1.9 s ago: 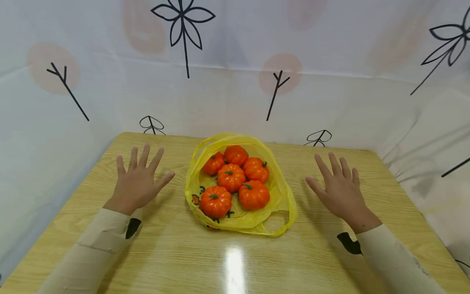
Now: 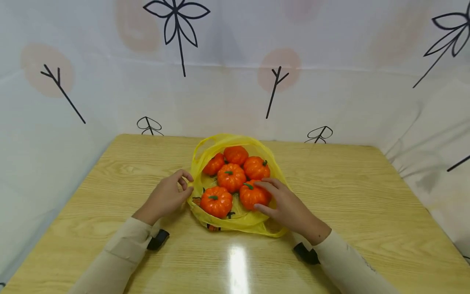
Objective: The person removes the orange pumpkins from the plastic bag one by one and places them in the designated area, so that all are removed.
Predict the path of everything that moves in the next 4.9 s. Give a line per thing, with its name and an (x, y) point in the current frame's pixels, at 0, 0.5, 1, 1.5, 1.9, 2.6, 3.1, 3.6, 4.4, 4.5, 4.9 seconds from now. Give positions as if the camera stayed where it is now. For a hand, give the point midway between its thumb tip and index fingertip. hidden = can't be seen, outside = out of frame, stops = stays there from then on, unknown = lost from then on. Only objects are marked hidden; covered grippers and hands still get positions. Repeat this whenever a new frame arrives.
small orange pumpkin: (254, 195) (248, 195) (249, 195) (249, 194) (250, 190) (260, 185) (272, 173) (285, 162) (295, 159) (296, 160) (299, 163)
right hand: (260, 196) (252, 196) (252, 195) (252, 196) (255, 194) (267, 191) (279, 179) (292, 167) (302, 162) stops

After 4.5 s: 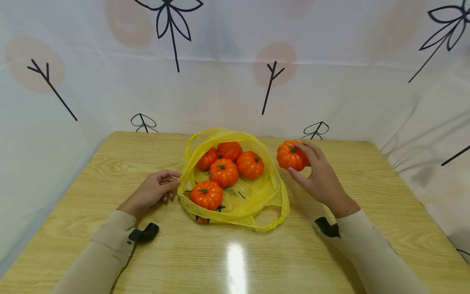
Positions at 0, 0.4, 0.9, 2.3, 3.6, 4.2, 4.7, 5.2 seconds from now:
small orange pumpkin: (292, 156) (295, 159) (295, 165) (295, 170) stops
right hand: (300, 158) (302, 160) (302, 164) (301, 168) (302, 159) (290, 158) (269, 162) (243, 170)

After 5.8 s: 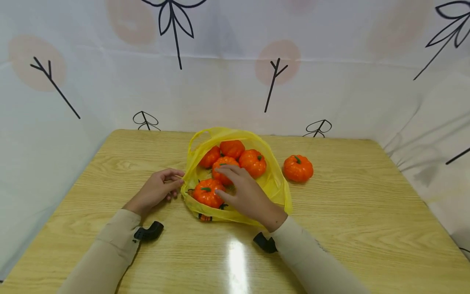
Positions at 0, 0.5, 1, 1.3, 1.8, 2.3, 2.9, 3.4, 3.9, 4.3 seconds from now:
small orange pumpkin: (209, 194) (209, 194) (209, 194) (208, 194) (209, 194) (214, 192) (224, 188) (236, 187) (248, 184) (258, 178)
right hand: (221, 182) (214, 192) (214, 195) (213, 195) (214, 195) (220, 193) (231, 191) (243, 191) (256, 189) (268, 183)

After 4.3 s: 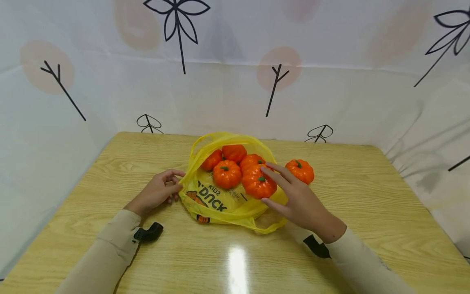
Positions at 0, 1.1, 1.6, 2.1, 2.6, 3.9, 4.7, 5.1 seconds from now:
small orange pumpkin: (259, 181) (293, 155) (304, 152) (313, 152) (320, 152) (323, 163) stops
right hand: (269, 186) (304, 159) (312, 154) (321, 151) (327, 151) (330, 161) stops

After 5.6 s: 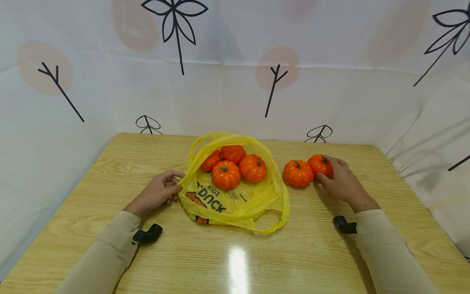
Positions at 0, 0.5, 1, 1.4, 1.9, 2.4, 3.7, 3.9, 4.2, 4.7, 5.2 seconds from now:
right hand: (327, 164) (327, 162) (329, 152) (320, 154) (305, 155) (293, 155) (259, 159) (257, 161) (257, 164) (259, 166) (261, 166)

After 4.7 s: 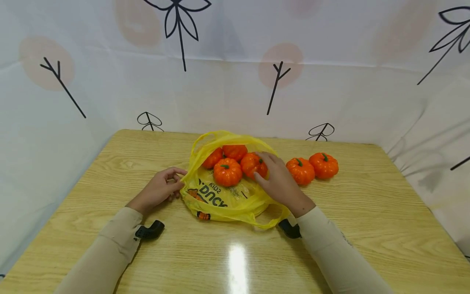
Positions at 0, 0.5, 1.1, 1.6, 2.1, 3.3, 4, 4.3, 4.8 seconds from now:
small orange pumpkin: (254, 166) (254, 166) (254, 167) (254, 170) (253, 172) (268, 170) (283, 161) (290, 156) (307, 150)
right hand: (260, 164) (263, 164) (264, 168) (260, 174) (260, 176) (277, 178) (293, 168) (301, 165) (317, 155)

